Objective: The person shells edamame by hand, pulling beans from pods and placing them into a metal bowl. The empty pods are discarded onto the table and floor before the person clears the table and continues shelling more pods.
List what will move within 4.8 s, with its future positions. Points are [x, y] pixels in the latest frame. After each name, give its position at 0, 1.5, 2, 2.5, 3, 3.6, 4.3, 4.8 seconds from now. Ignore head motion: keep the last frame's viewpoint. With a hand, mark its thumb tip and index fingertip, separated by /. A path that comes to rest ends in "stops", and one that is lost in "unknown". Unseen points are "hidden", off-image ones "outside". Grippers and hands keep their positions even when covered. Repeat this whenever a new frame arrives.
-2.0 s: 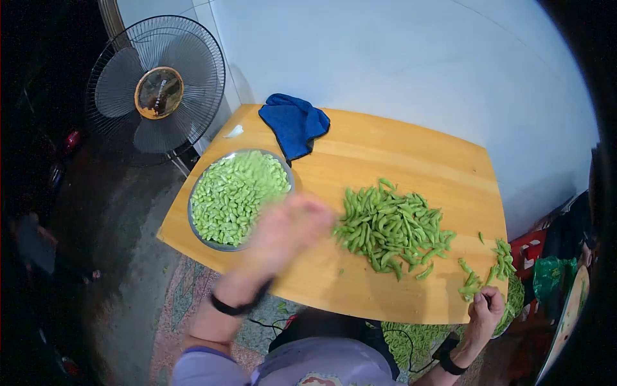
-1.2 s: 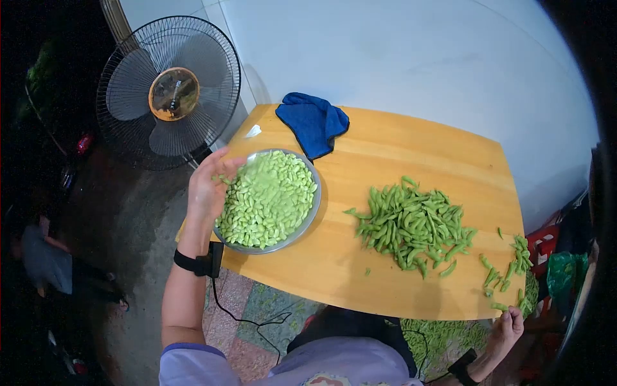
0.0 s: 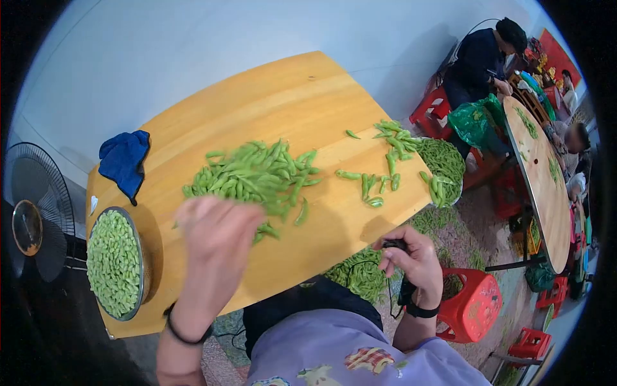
small black shelling tool: [393, 244] [351, 235] [356, 243] [352, 243] [340, 234] [344, 223] [342, 217] [334, 218]
green edamame pod: hidden [332, 222] [334, 244] [330, 221] [316, 222] [308, 219] [322, 234] [321, 235]
left hand: [257, 223]/[252, 218] [328, 207]/[328, 205] [331, 217]/[328, 218] [333, 224]/[327, 217] [308, 211]/[311, 205] [297, 208]/[306, 204] [318, 237]/[321, 230] [316, 239]/[314, 227]
right hand: [388, 250]/[387, 239] [340, 247]/[340, 233] [342, 257]/[336, 253] [337, 243]/[338, 238] [327, 230]/[328, 221] [327, 228]/[328, 207] [328, 226]/[326, 222] [329, 220]/[326, 224]

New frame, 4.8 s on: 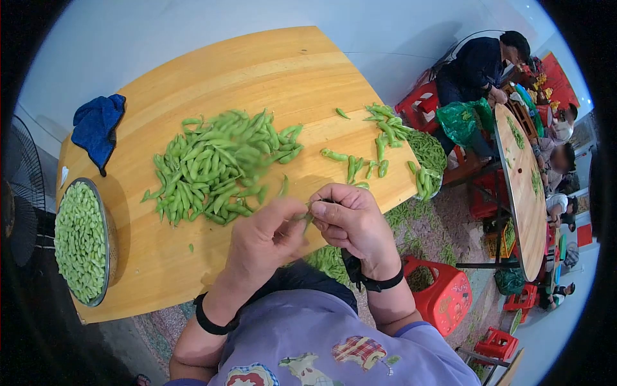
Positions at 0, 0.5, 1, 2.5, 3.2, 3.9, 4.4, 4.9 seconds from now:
small black shelling tool: [323, 203] [328, 198] [340, 192] [373, 195] [363, 210] [369, 228] stops
green edamame pod: [307, 220] [306, 216] [317, 216] [338, 175] stops
green edamame pod: hidden hidden hidden [311, 142] [344, 199] [348, 235] [348, 214] [344, 213]
left hand: [299, 224]/[299, 210] [304, 225]/[299, 209] [319, 245]/[315, 220] [310, 147]/[306, 143] [344, 190]/[341, 183] [342, 215]/[344, 209] [346, 212]/[342, 214] [339, 213]/[342, 216]
right hand: [318, 204]/[313, 208] [320, 199]/[317, 205] [333, 192]/[329, 196] [370, 194]/[363, 195] [348, 222]/[354, 206] [361, 238]/[352, 234] [351, 239]/[350, 228] [349, 230]/[352, 225]

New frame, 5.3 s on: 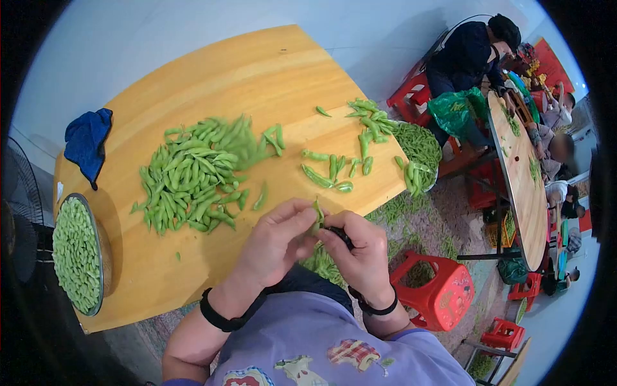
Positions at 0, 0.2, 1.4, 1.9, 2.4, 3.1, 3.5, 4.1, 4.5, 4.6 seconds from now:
small black shelling tool: [337, 234] [332, 238] [342, 226] [313, 221] [322, 229] [325, 229] [329, 230] [332, 241] stops
green edamame pod: hidden hidden hidden [291, 221] [300, 235] [306, 232] [305, 220] [312, 233] [309, 258] [312, 251]
left hand: [310, 210]/[316, 210] [311, 217]/[317, 213] [243, 190]/[236, 187] [284, 203]/[284, 202] [293, 216]/[291, 217] [302, 225]/[297, 232] [303, 225]/[299, 217] [304, 236]/[305, 222] [300, 251]/[302, 246] [296, 248]/[298, 244]
right hand: [320, 237]/[326, 226] [321, 237]/[327, 229] [333, 229]/[336, 218] [301, 230]/[295, 219] [311, 239]/[307, 231] [317, 238]/[312, 235] [311, 232]/[315, 225] [317, 246]/[322, 240] [322, 259]/[317, 251] [323, 254]/[318, 246]

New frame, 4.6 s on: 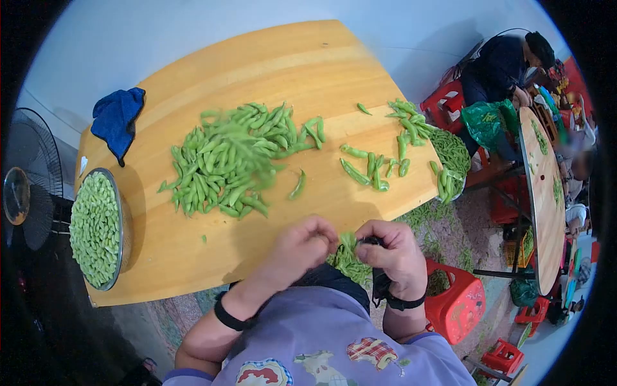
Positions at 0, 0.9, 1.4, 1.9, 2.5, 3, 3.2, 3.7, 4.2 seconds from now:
small black shelling tool: [370, 242] [355, 219] [361, 223] [363, 248] [353, 250] [358, 257] [355, 261] [361, 257] [366, 241]
green edamame pod: hidden [331, 212] [342, 215] [347, 258] [341, 266] [336, 255] [338, 275] [332, 247] [342, 232]
left hand: [331, 243]/[333, 239] [327, 194]/[324, 189] [342, 206]/[341, 204] [345, 246]/[345, 238] [339, 252]/[333, 250] [330, 240]/[332, 245] [333, 253]/[331, 259] [338, 253]/[334, 251] [332, 227]/[344, 225]
right hand: [358, 251]/[353, 243] [342, 224]/[342, 208] [345, 229]/[349, 218] [357, 257]/[345, 255] [345, 254]/[338, 257] [342, 262]/[343, 256] [347, 269]/[338, 272] [345, 265]/[346, 258] [353, 246]/[355, 239]

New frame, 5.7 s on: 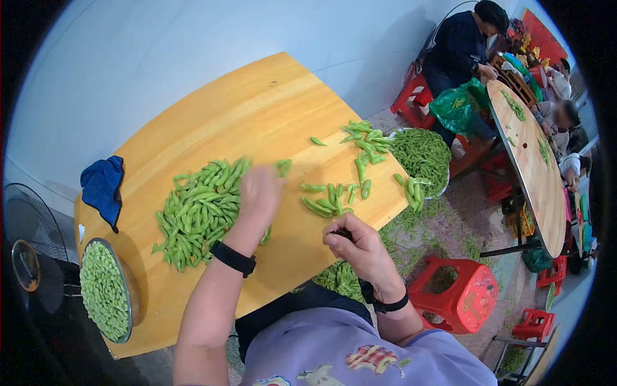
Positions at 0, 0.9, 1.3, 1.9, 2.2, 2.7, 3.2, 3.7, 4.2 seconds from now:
small black shelling tool: [341, 234] [328, 239] [335, 253] [332, 253] [333, 253] [323, 256] [333, 258] [343, 260] [344, 264]
green edamame pod: hidden [302, 219] [309, 244] [301, 242] [307, 239] [304, 260] [306, 278] [318, 262] [323, 264]
left hand: [286, 176]/[269, 187] [302, 218]/[298, 222] [310, 243]/[305, 246] [306, 257]/[303, 253] [295, 247]/[299, 244] [301, 247]/[303, 249] [295, 260]/[296, 262] [319, 264]/[317, 249] [319, 260]/[322, 246]
right hand: [327, 239]/[329, 237] [313, 247]/[318, 233] [323, 263]/[322, 254] [317, 261]/[317, 262] [318, 257]/[321, 252] [313, 268]/[312, 258] [315, 263]/[306, 269] [330, 267]/[329, 264] [341, 271]/[348, 264]

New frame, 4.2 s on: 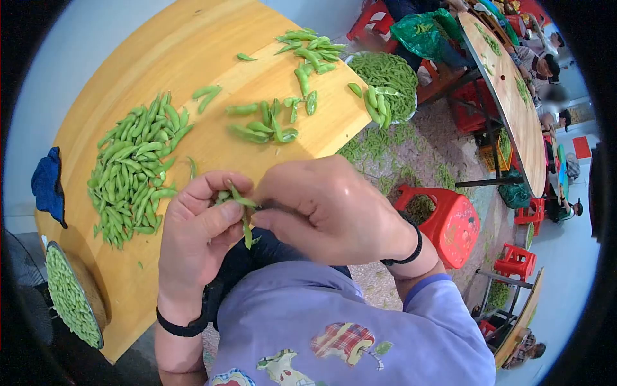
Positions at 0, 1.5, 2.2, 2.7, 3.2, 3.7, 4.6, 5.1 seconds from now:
small black shelling tool: [275, 207] [234, 158] [228, 179] [230, 201] [225, 207] [226, 207] [207, 213] [207, 202]
green edamame pod: hidden [197, 142] [184, 171] [189, 190] [193, 200] [181, 216] [174, 190] [167, 180]
left hand: [237, 206]/[242, 183] [182, 141]/[187, 139] [183, 163]/[180, 155] [185, 178]/[186, 176] [188, 188]/[187, 184] [170, 200]/[185, 201] [176, 196]/[177, 182] [181, 197]/[181, 175]
right hand: [272, 220]/[281, 207] [214, 176]/[212, 153] [214, 199]/[210, 176] [217, 218]/[214, 199] [214, 228]/[212, 205] [215, 242]/[207, 226] [202, 210]/[181, 192] [193, 197]/[192, 186]

